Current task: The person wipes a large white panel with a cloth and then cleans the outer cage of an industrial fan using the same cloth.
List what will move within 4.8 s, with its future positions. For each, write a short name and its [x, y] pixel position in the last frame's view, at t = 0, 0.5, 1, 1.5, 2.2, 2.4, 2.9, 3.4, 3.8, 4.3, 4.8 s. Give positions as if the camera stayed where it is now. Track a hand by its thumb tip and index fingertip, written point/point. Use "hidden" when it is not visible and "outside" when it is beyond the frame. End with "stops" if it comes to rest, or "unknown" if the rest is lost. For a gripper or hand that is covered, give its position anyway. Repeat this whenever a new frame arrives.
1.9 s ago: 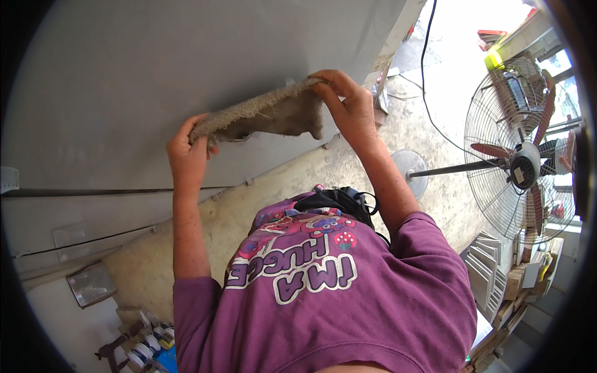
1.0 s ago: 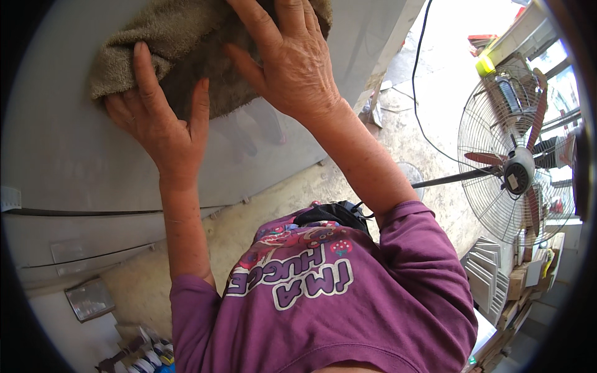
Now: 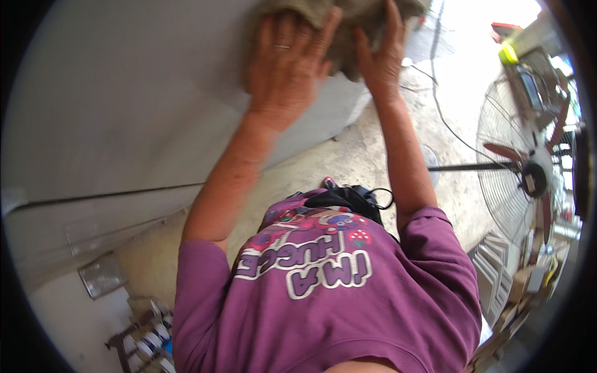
grey-brown cleaning cloth: [345, 26] [314, 22] [183, 65] [105, 145] [119, 173] [131, 174] [159, 174] [163, 170] [171, 162] [195, 146] [225, 128]
left hand: [327, 62]/[340, 9] [306, 73]/[293, 21] [192, 97]/[128, 81] [110, 154]/[70, 165] [124, 179]/[95, 185] [138, 180]/[110, 185] [165, 180]/[140, 183] [173, 175]/[147, 178] [184, 170]/[153, 170] [213, 158]/[180, 151] [243, 145]/[221, 128]
right hand: [360, 29]/[389, 2] [337, 31]/outside [225, 63]/[201, 27] [131, 143]/[96, 143] [140, 177]/[117, 174] [154, 181]/[131, 176] [183, 184]/[164, 174] [187, 180]/[170, 168] [197, 175]/[178, 156] [216, 160]/[202, 136] [239, 146]/[232, 120]

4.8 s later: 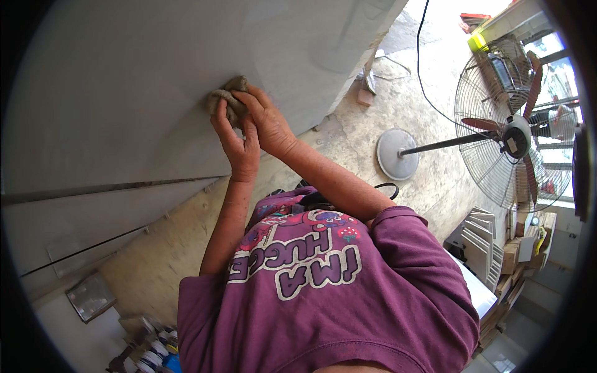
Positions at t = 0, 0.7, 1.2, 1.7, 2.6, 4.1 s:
grey-brown cleaning cloth: [229, 100] [288, 78] [336, 72] [350, 68] [323, 56] [158, 181]
left hand: [249, 116]/[225, 99] [289, 101]/[274, 76] [276, 124]/[259, 102] [270, 132]/[254, 111] [258, 145]/[245, 124] [145, 184]/[142, 185]
right hand: [242, 119]/[237, 91] [304, 78]/[302, 61] [351, 68]/[353, 53] [366, 56]/[371, 46] [328, 51]/[341, 35] [201, 172]/[185, 153]

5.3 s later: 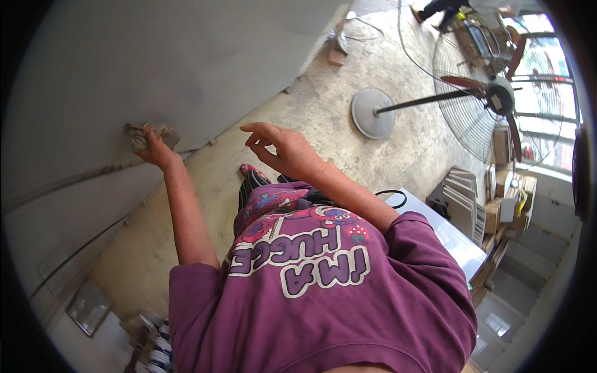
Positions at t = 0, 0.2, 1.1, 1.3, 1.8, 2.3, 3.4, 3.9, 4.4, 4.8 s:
grey-brown cleaning cloth: [149, 137] [171, 119] [294, 46] [303, 53] [294, 73] [285, 97] [412, 168] [417, 211] [426, 218] [437, 204]
left hand: [146, 126]/[141, 132] [166, 108]/[159, 114] [293, 37]/[283, 32] [302, 45]/[294, 40] [306, 71]/[298, 66] [259, 47]/[248, 43] [409, 169]/[412, 162] [416, 207]/[421, 202] [425, 208]/[427, 202] [428, 191]/[432, 185]
right hand: [258, 148]/[247, 128] [288, 140]/[281, 118] [436, 137]/[442, 124] [461, 148]/[468, 135] unknown

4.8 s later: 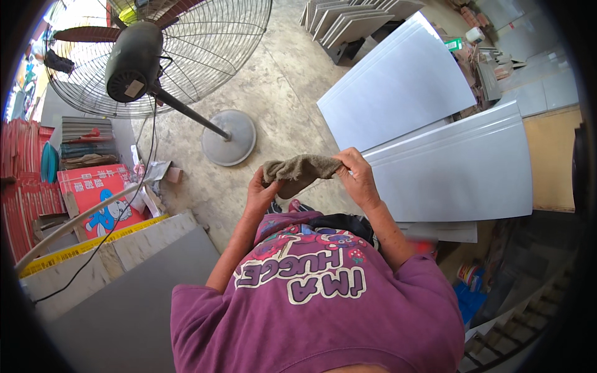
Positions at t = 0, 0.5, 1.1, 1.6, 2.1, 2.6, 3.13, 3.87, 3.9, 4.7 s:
grey-brown cleaning cloth: [299, 172] [249, 114] [215, 65] [202, 43] [212, 14] outside [238, 29] [260, 28] [261, 26] outside
left hand: [282, 179]/[277, 164] [228, 130]/[229, 121] [188, 99]/[196, 95] [182, 79]/[186, 76] [183, 48]/[186, 43] [161, 19]/[161, 16] [198, 59]/[199, 54] [217, 62]/[219, 60] [217, 61]/[219, 59] [218, 32]/[217, 29]
right hand: [334, 166]/[334, 157] [276, 97]/[272, 89] [236, 27]/[231, 25] [205, 1]/outside outside outside outside outside outside outside

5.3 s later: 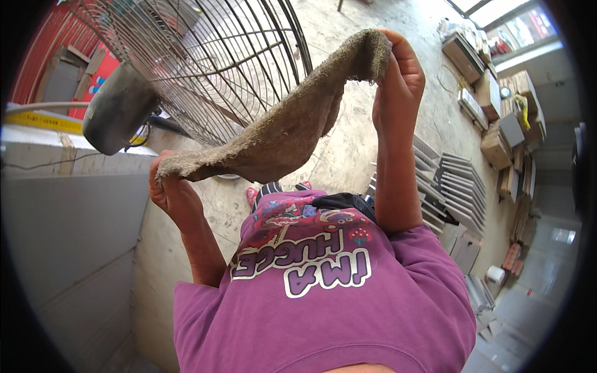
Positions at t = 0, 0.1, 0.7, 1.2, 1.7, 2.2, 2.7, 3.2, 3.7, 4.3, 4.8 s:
grey-brown cleaning cloth: [285, 131] [283, 126] [258, 105] [276, 132] [295, 148] [293, 132] [275, 71] [269, 28] outside hidden outside
left hand: [167, 166]/[174, 159] [161, 168]/[166, 160] [124, 172]/[137, 162] [175, 236]/[171, 220] [198, 244]/[192, 228] [211, 270]/[195, 257] [264, 273]/[234, 285] [312, 236]/[262, 297] unknown
right hand: [379, 46]/[371, 28] [375, 41]/[366, 21] outside [300, 43]/[294, 41] [295, 50]/[288, 50] [282, 26]/[274, 25] outside outside outside outside outside

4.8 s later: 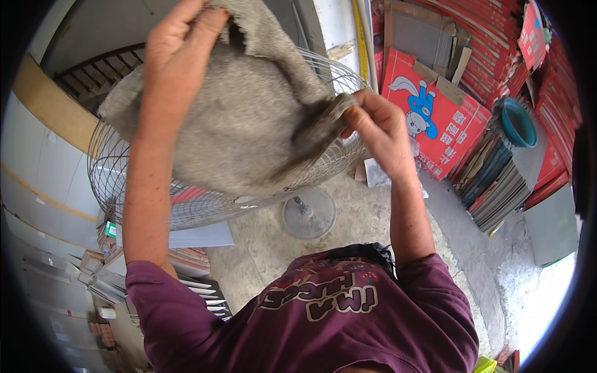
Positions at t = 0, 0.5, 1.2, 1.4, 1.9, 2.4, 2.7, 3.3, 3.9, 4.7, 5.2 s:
grey-brown cleaning cloth: [241, 117] [359, 138] [305, 134] [329, 143] [356, 161] [327, 162] [288, 166] [163, 193] [131, 220] [192, 227] [214, 214]
left hand: [215, 10]/outside [342, 123]/[345, 105] [240, 193]/[250, 187] [273, 188]/[278, 177] [316, 187]/[321, 188] [260, 180]/[268, 177] [212, 193]/[223, 189] [115, 219]/[120, 205] [103, 228]/[102, 220] [165, 238]/[165, 234] [181, 229]/[179, 224]
right hand: [347, 108]/[342, 114] [406, 92]/[401, 90] [320, 43]/[314, 43] [354, 61]/[351, 53] [393, 97]/[391, 95] [391, 92]/[389, 90] [381, 87]/[379, 79] [246, 85]/[252, 54] [142, 195]/[132, 178] [210, 212]/[200, 205] [246, 186]/[239, 178]

